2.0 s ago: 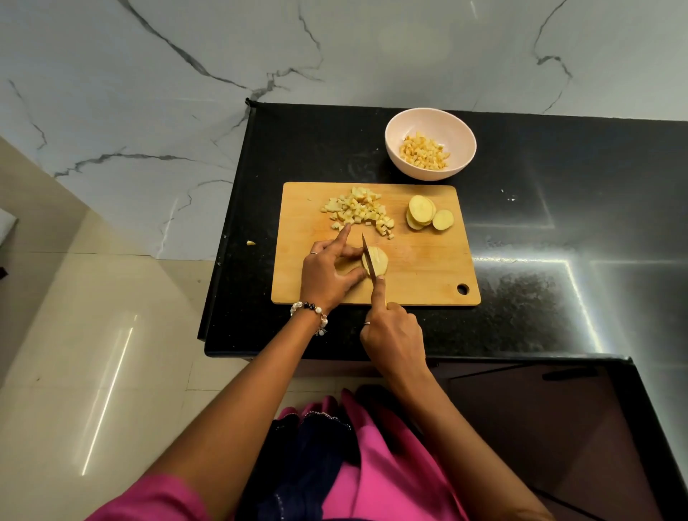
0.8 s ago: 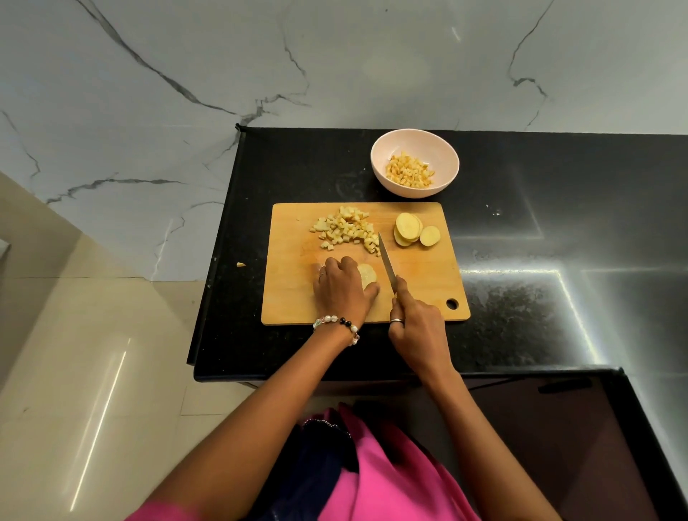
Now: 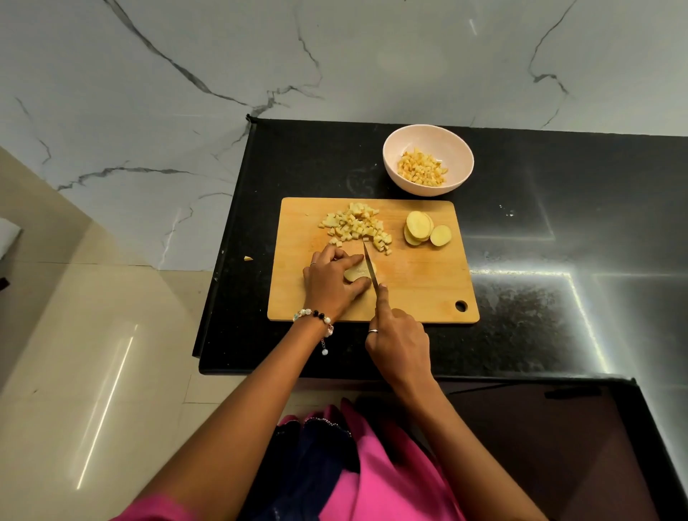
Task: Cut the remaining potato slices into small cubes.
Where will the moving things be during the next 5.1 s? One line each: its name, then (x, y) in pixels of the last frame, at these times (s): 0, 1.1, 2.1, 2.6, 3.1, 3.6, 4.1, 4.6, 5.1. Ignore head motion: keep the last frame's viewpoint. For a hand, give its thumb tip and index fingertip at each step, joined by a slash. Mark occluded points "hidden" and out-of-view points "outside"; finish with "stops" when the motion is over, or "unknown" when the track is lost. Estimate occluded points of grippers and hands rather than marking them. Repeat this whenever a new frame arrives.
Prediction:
small kitchen knife with yellow handle: (373, 275) (378, 274) (382, 274) (365, 273) (378, 270) (360, 277) (369, 273) (357, 280) (357, 287)
round potato slice: (359, 272) (357, 269) (356, 269) (352, 269) (351, 269) (349, 269) stops
left hand: (370, 276)/(361, 253) (365, 277)/(356, 251) (364, 278)/(353, 251) (361, 276)/(353, 254) (358, 277)/(346, 250) (354, 277)/(347, 256) (354, 276)/(344, 254) (347, 275)/(338, 258) (347, 273)/(339, 257)
right hand: (377, 315)/(385, 273) (384, 305)/(390, 264) (388, 304)/(394, 264) (372, 314)/(375, 270) (383, 302)/(388, 261) (367, 312)/(372, 270) (374, 308)/(378, 267) (362, 312)/(368, 272) (367, 331)/(368, 286)

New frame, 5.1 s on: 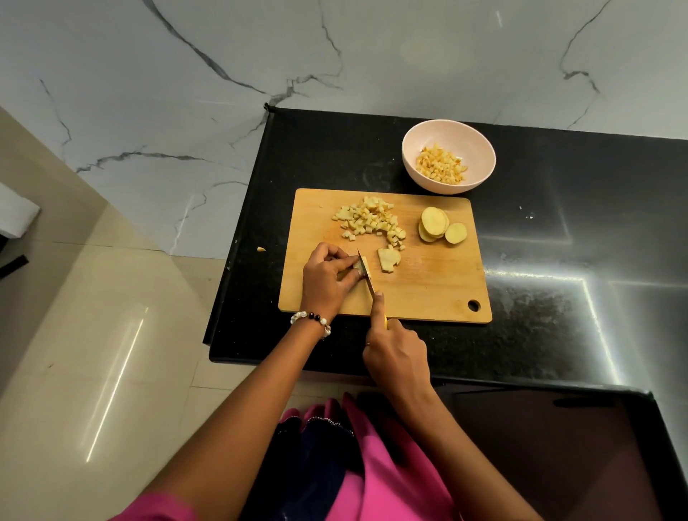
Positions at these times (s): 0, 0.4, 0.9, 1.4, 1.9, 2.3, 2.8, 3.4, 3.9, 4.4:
small kitchen knife with yellow handle: (370, 284) (371, 272) (361, 269) (378, 274) (386, 274) (395, 243) (410, 262) (453, 246) (471, 249) (444, 254)
round potato slice: (433, 220) (433, 220) (433, 220) (433, 220) (433, 220) (433, 220) (433, 220) (433, 220) (437, 220) (396, 249)
left hand: (360, 268)/(352, 253) (354, 268)/(349, 253) (356, 267)/(350, 257) (354, 266)/(351, 255) (328, 254)/(336, 244) (335, 256)/(341, 248) (340, 257)/(345, 247) (387, 227)/(385, 213) (441, 230)/(435, 194) (410, 260)/(391, 225)
right hand: (378, 329)/(381, 283) (377, 306)/(384, 265) (370, 304)/(374, 262) (386, 306)/(391, 267) (412, 315)/(398, 271) (424, 262)/(406, 230) (448, 288)/(426, 258) (469, 266)/(464, 244) (480, 262)/(472, 250) (444, 269)/(452, 249)

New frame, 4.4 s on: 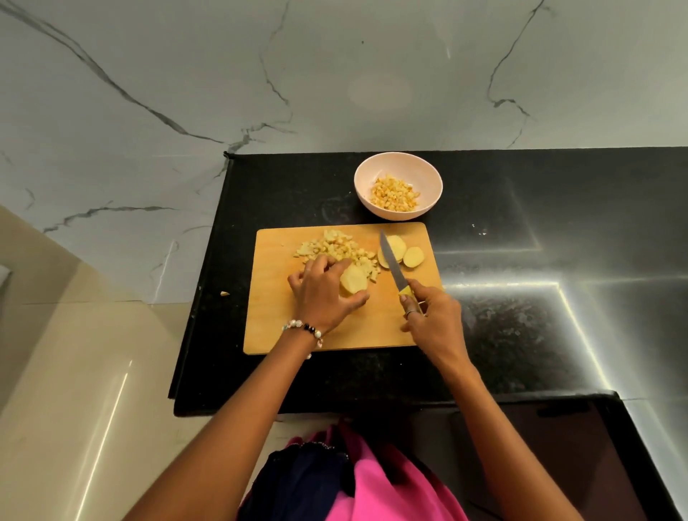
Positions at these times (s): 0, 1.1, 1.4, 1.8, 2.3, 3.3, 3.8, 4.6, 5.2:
small kitchen knife with yellow handle: (400, 279) (351, 315) (354, 317) (347, 308) (352, 324) (347, 317) (339, 313) (336, 311) (345, 328)
round potato slice: (354, 279) (337, 302) stops
left hand: (368, 289)/(348, 256) (345, 310)/(322, 258) (345, 310)/(321, 260) (344, 309)/(321, 259) (343, 313)/(318, 260) (337, 312)/(307, 261) (336, 308)/(304, 261) (328, 305)/(297, 264) (328, 305)/(291, 262)
right hand: (401, 294)/(408, 274) (366, 356)/(367, 317) (366, 350)/(369, 314) (356, 339)/(359, 303) (363, 357)/(366, 321) (357, 349)/(360, 315) (354, 350)/(354, 312) (348, 345)/(349, 306) (353, 364)/(356, 327)

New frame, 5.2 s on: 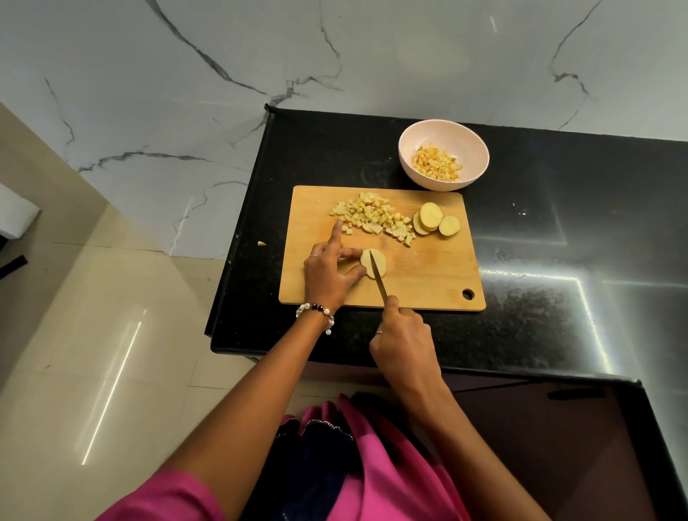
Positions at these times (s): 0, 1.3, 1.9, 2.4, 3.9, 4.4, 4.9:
small kitchen knife with yellow handle: (382, 287) (390, 273) (386, 272) (387, 284) (393, 263) (372, 266) (392, 260)
round potato slice: (373, 263) (367, 262) (366, 260) (364, 261) stops
left hand: (364, 265)/(333, 218) (373, 276)/(363, 238) (375, 267)/(366, 238) (372, 266)/(363, 240) (368, 268)/(360, 241) stops
right hand: (388, 321)/(392, 287) (396, 301)/(400, 271) (393, 300)/(396, 269) (398, 341)/(400, 306) (402, 290)/(404, 259) (382, 298)/(383, 264) (401, 289)/(403, 257)

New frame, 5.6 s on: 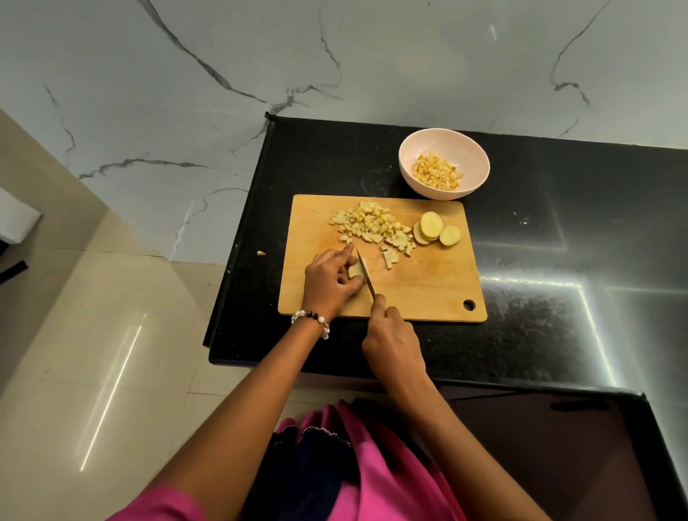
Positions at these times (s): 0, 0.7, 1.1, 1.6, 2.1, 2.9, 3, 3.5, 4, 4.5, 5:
small kitchen knife with yellow handle: (370, 287) (371, 285) (368, 284) (378, 280) (367, 287) (377, 284) (374, 284) (388, 261) (397, 250) (408, 251) (449, 230)
left hand: (361, 277)/(352, 242) (356, 276)/(348, 257) (357, 275)/(348, 258) (357, 276)/(348, 259) (355, 275)/(346, 260) (353, 275)/(347, 260) (342, 263)/(340, 252) (326, 257)/(329, 247) (336, 264)/(344, 233) (342, 252)/(369, 224) (414, 212)/(407, 207)
right hand: (381, 321)/(382, 283) (378, 309)/(378, 281) (377, 313)/(377, 281) (388, 311)/(390, 276) (376, 308)/(373, 283) (387, 313)/(386, 280) (386, 312)/(383, 284) (412, 283)/(403, 254) (421, 270)/(408, 252) (433, 270)/(420, 253) (458, 242)/(452, 239)

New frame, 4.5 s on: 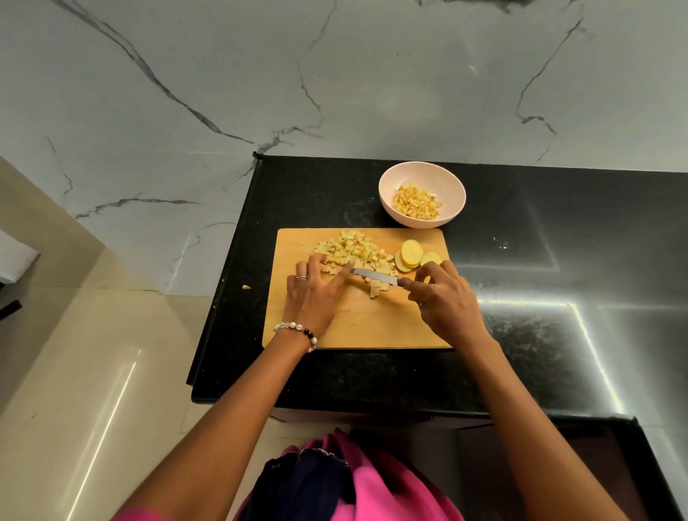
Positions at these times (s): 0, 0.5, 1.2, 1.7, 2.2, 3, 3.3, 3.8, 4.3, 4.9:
small kitchen knife with yellow handle: (389, 280) (427, 259) (442, 259) (375, 293) (360, 312) (358, 311) (354, 308) (360, 313) (353, 318) (351, 308)
round potato slice: (411, 252) (411, 252) (407, 240) (340, 288) (340, 291) (342, 298) stops
left hand: (326, 283)/(351, 255) (393, 242)/(387, 238) (409, 234)/(400, 232) (343, 293)/(336, 266) (348, 305)/(339, 264) (351, 312)/(335, 263) (349, 311)/(335, 263) (347, 312)/(331, 261) (347, 309)/(331, 261) (344, 310)/(323, 263)
right hand: (415, 298)/(401, 282) (437, 270)/(432, 267) (449, 267)/(444, 266) (380, 306)/(377, 314) (365, 332)/(373, 315) (368, 345)/(372, 322) (366, 339)/(370, 306) (366, 340)/(370, 318) (365, 369)/(366, 339) (361, 335)/(362, 304)

